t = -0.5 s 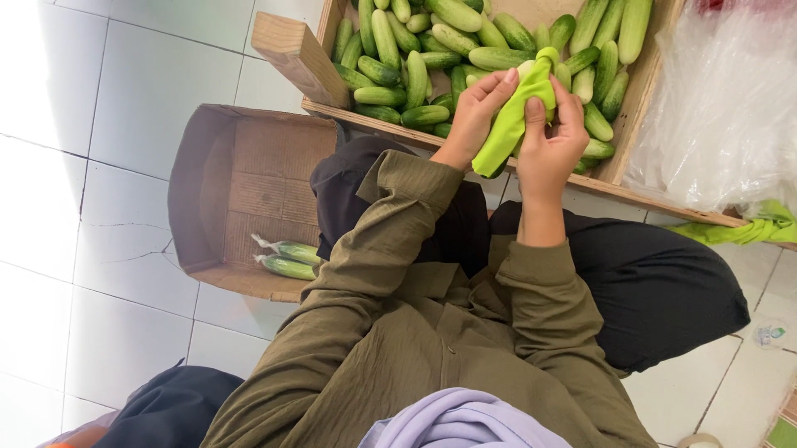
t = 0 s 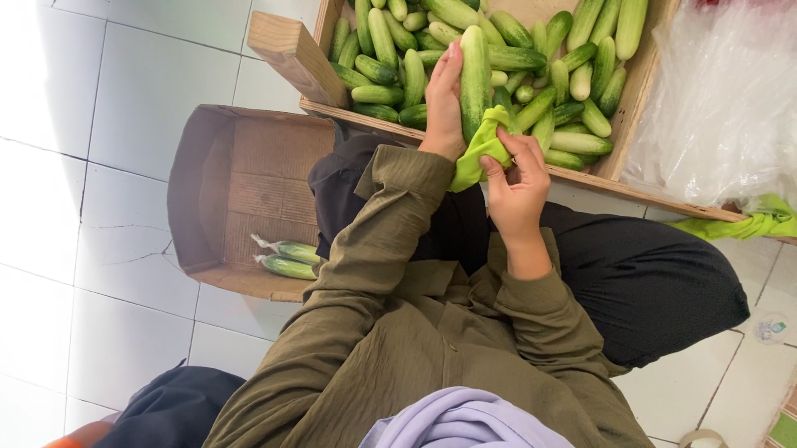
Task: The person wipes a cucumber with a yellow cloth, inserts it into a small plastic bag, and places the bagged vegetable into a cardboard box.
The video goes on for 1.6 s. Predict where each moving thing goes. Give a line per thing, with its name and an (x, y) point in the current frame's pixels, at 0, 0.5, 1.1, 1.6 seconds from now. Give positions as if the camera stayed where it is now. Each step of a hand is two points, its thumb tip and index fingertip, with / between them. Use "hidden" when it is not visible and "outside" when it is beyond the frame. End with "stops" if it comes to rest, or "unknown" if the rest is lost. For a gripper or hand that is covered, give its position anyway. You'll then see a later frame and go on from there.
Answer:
light green cucumber: (476, 85) (485, 88) (508, 117) (476, 86)
knotted yellow-green cloth: (484, 148) (486, 154) (523, 95) (479, 144)
left hand: (457, 48)/(473, 45) (470, 49)/(504, 49) (516, 74)/(527, 81) (459, 52)/(474, 44)
right hand: (485, 155)/(498, 130) (492, 161)/(502, 134) (547, 78)/(550, 57) (491, 141)/(497, 117)

